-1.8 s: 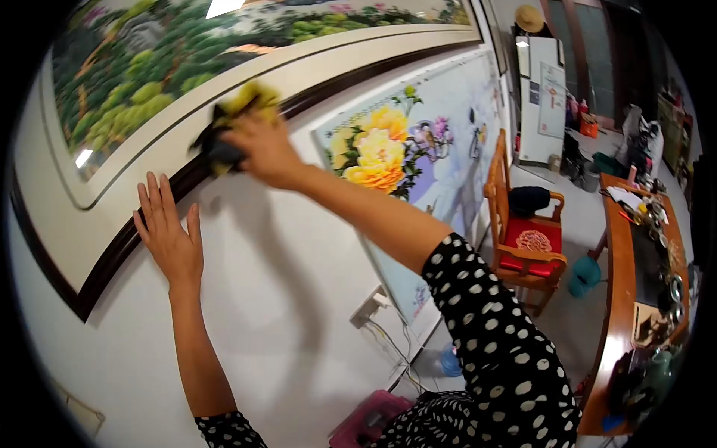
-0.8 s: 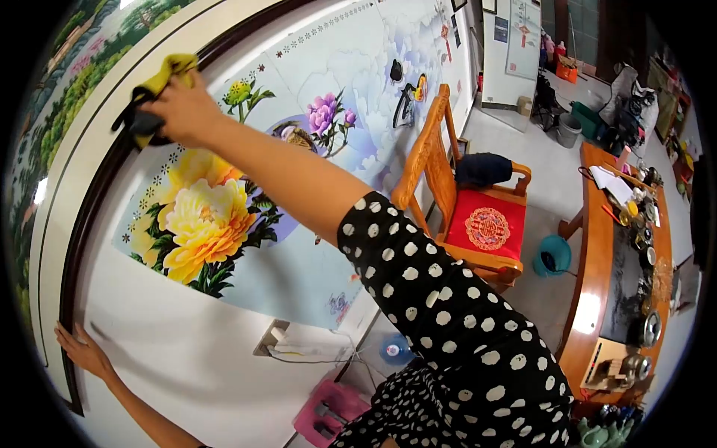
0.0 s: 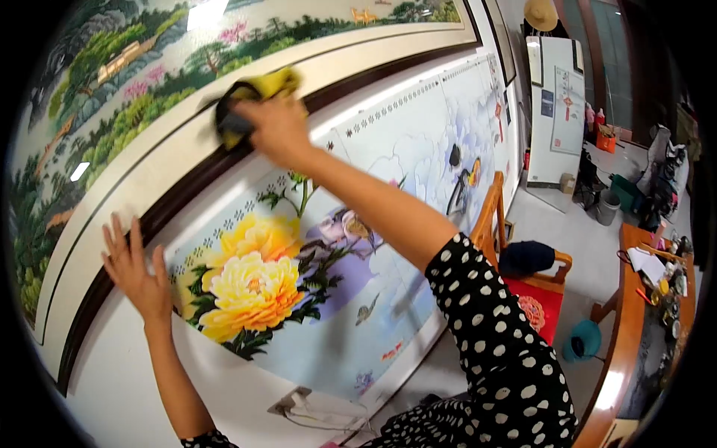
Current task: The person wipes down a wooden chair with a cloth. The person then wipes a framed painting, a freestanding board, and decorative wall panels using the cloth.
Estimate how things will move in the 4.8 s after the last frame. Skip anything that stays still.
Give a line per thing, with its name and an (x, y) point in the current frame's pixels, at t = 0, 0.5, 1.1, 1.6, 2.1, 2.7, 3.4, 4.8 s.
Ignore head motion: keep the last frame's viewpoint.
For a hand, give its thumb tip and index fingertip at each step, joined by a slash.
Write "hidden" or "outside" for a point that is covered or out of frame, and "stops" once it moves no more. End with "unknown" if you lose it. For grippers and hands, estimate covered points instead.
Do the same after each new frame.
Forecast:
yellow and black cleaning cloth: (253, 103) (395, 42) (392, 58) (438, 115) (413, 153) (389, 247) (541, 275) (646, 316)
wooden armchair with red cushion: (518, 289) (518, 289) (518, 289) (518, 289) (518, 289) (518, 289) (500, 307) (485, 304)
left hand: (152, 245)/(133, 216) (202, 152)/(185, 122) (201, 148)/(193, 120) (204, 147)/(202, 117) (192, 159)/(184, 136) (241, 187)/(213, 164) (458, 290)/(449, 274) (406, 292)/(404, 278)
right hand: (256, 137)/(240, 108) (383, 52)/(389, 35) (397, 80)/(391, 59) (429, 133)/(436, 112) (406, 173)/(409, 153) (386, 249)/(396, 246) (550, 271)/(541, 269) (653, 313)/(649, 308)

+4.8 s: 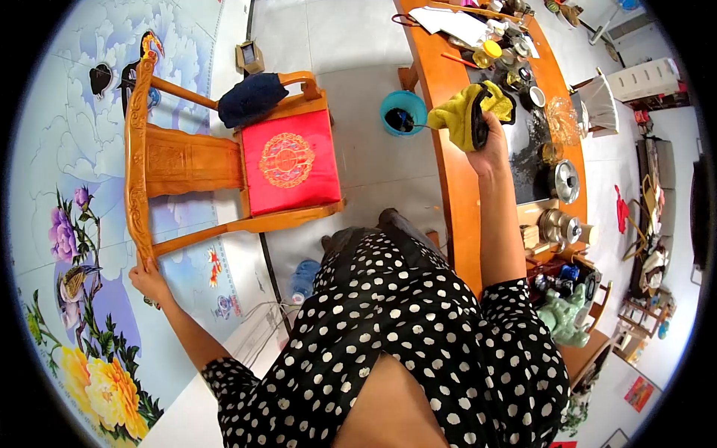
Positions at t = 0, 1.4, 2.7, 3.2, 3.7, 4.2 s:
yellow and black cleaning cloth: (468, 114) (213, 9) outside outside outside outside
wooden armchair with red cushion: (247, 159) (162, 89) stops
left hand: (148, 260)/(136, 252) (216, 14)/(210, 16) outside outside outside outside
right hand: (481, 110)/(469, 101) outside/(214, 12) outside outside outside outside

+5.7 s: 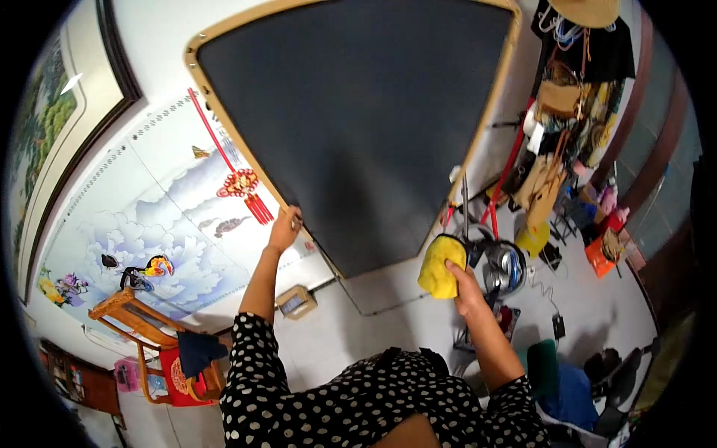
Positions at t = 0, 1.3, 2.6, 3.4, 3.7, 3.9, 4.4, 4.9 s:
yellow and black cleaning cloth: (443, 267) (443, 22) (100, 92) (81, 146) (98, 90) (82, 60) (58, 135) (73, 116)
wood-framed standing mirror with dark back: (358, 129) (373, 107) (51, 218) stops
left hand: (299, 222)/(299, 212) (295, 143)/(295, 145) (159, 272)/(162, 270) (71, 193)/(61, 192) (67, 187)/(56, 182) (67, 188)/(56, 182) (65, 192)/(56, 185) (66, 199)/(55, 189)
right hand: (448, 263)/(445, 255) (415, 36)/(436, 17) (113, 107)/(88, 106) (87, 157)/(80, 153) (105, 103)/(92, 91) (77, 78)/(74, 59) (62, 149)/(56, 145) (78, 128)/(68, 117)

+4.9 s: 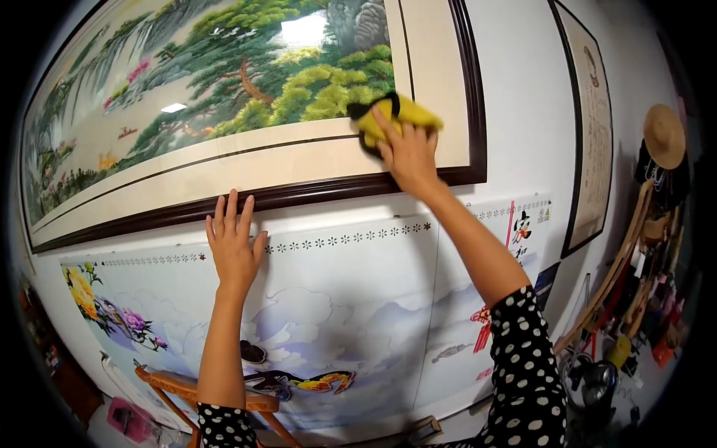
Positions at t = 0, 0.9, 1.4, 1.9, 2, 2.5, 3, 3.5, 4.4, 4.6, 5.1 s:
yellow and black cleaning cloth: (392, 121) (412, 92) (207, 122) (277, 171) (356, 155) (252, 277) (386, 314) (351, 269) (373, 298) (331, 373) (294, 281)
left hand: (258, 233)/(250, 197) (262, 232)/(251, 198) (231, 236)/(199, 216) (218, 261)/(193, 242) (226, 271)/(201, 251) (203, 269)/(188, 254) (267, 301)/(241, 276) (269, 300)/(246, 275) (268, 310)/(248, 280) (262, 311)/(246, 281) (251, 305)/(236, 280)
right hand: (380, 146)/(377, 112) (403, 114)/(403, 91) (200, 160)/(191, 140) (289, 180)/(278, 164) (355, 179)/(348, 153) (250, 301)/(229, 287) (384, 322)/(371, 315) (334, 297)/(326, 282) (358, 322)/(350, 309) (339, 383)/(327, 378) (289, 303)/(274, 285)

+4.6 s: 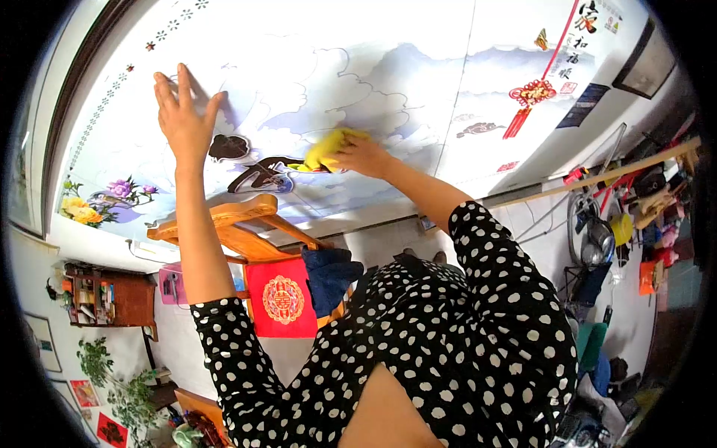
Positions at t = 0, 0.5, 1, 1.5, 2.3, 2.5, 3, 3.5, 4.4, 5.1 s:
yellow and black cleaning cloth: (332, 150) (247, 33) (392, 126) (508, 45) (587, 66) (534, 122) (613, 25) (566, 105) (505, 88) (551, 123)
left hand: (219, 92)/(183, 62) (198, 90)/(172, 69) (203, 88)/(178, 68) (376, 18)/outside (382, 10)/outside (382, 9)/outside unknown
right hand: (343, 161)/(328, 157) (249, 65)/(216, 49) (408, 143)/(395, 143) (477, 62)/(494, 41) (576, 57)/(592, 60) (539, 113)/(541, 117) (593, 15)/(611, 13) (559, 94)/(571, 101) (477, 97)/(492, 82) (550, 114)/(559, 119)

